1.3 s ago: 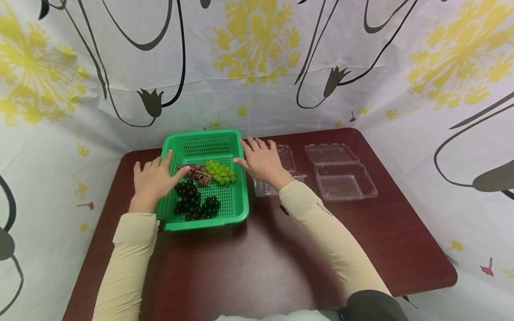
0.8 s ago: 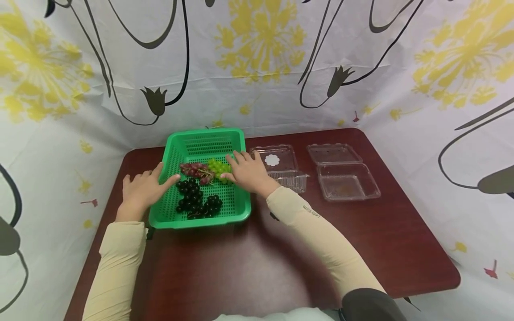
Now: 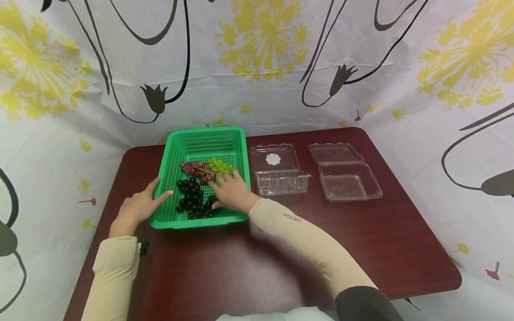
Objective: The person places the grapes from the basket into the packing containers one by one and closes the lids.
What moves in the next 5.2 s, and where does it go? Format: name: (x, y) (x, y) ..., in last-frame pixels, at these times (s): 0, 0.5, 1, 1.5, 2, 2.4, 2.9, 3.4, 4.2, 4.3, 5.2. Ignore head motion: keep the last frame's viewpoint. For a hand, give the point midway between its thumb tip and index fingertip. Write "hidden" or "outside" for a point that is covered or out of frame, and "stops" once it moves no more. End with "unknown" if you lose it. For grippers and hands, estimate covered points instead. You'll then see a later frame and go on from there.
bunch of black grapes: (205, 210) (205, 210) (205, 210) (205, 210) (205, 210) (206, 211) (206, 211) (211, 209) (213, 200) (214, 197) (231, 165)
left hand: (169, 184) (166, 187) (164, 186) (165, 186) (164, 186) (165, 186) (163, 186) (164, 187) (159, 195) (158, 195) (177, 188)
right hand: (215, 195) (217, 203) (216, 206) (217, 206) (217, 210) (217, 209) (219, 210) (220, 208) (224, 197) (223, 194) (242, 164)

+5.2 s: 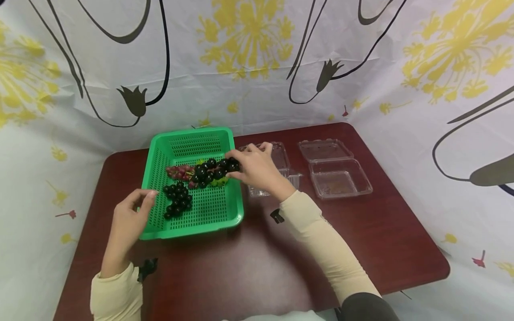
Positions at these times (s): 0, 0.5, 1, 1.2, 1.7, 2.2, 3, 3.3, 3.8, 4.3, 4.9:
bunch of black grapes: (216, 169) (242, 154) (260, 155) (264, 156) (270, 160) (272, 163) (272, 168) (270, 175) (270, 180) (268, 183) (267, 187)
left hand: (162, 195) (190, 187) (222, 181) (235, 181) (253, 181) (257, 183) (258, 192) (260, 200) (260, 206) (255, 207) (255, 211)
right hand: (230, 167) (257, 152) (274, 153) (278, 155) (284, 159) (287, 162) (286, 168) (284, 174) (283, 179) (282, 181) (281, 185)

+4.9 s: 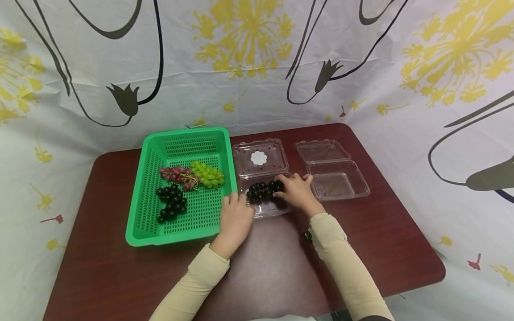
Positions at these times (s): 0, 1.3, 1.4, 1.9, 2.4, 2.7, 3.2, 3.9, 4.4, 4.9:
left hand: (252, 214) (252, 215) (252, 214) (253, 214) (263, 214) (258, 209) (234, 202) (188, 201) (152, 208) (139, 218)
right hand: (279, 187) (282, 190) (281, 189) (285, 187) (286, 177) (282, 172) (270, 168) (247, 169) (222, 176) (207, 188)

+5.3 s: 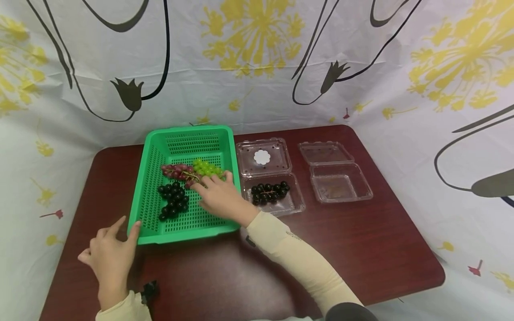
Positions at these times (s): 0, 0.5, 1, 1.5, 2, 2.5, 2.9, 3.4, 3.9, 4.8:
right hand: (199, 196) (189, 203) (184, 207) (179, 203) (174, 205) (173, 208) (171, 209) (176, 209) (180, 207) (181, 209)

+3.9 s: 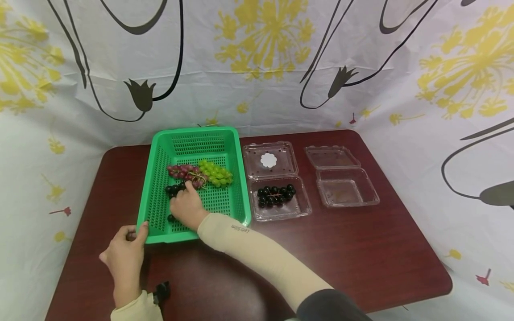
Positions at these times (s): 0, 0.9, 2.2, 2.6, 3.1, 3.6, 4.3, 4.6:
bunch of black grapes: (173, 195) (175, 197) (183, 196) (183, 195) (184, 192) (189, 183) (207, 171) (222, 167)
left hand: (147, 227) (147, 227) (146, 225) (139, 223) (151, 219) (180, 215) (223, 211) (240, 219)
right hand: (186, 207) (188, 209) (193, 203) (192, 200) (192, 194) (197, 185) (213, 168) (228, 161)

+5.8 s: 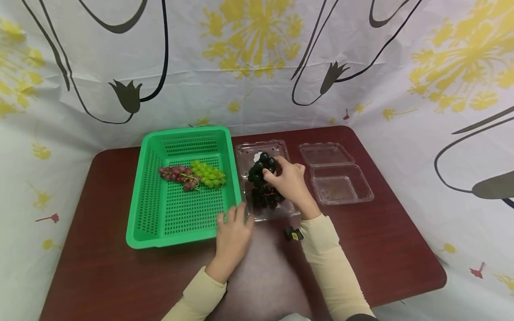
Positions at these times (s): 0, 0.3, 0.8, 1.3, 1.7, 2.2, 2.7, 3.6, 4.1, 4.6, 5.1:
bunch of black grapes: (263, 170) (273, 176) (286, 184) (294, 190) (286, 194) (275, 199) (260, 206) (267, 204) (266, 205) stops
right hand: (271, 167) (281, 174) (294, 183) (302, 187) (292, 192) (276, 199) (263, 204) (278, 202) (278, 205) (275, 209) (274, 210)

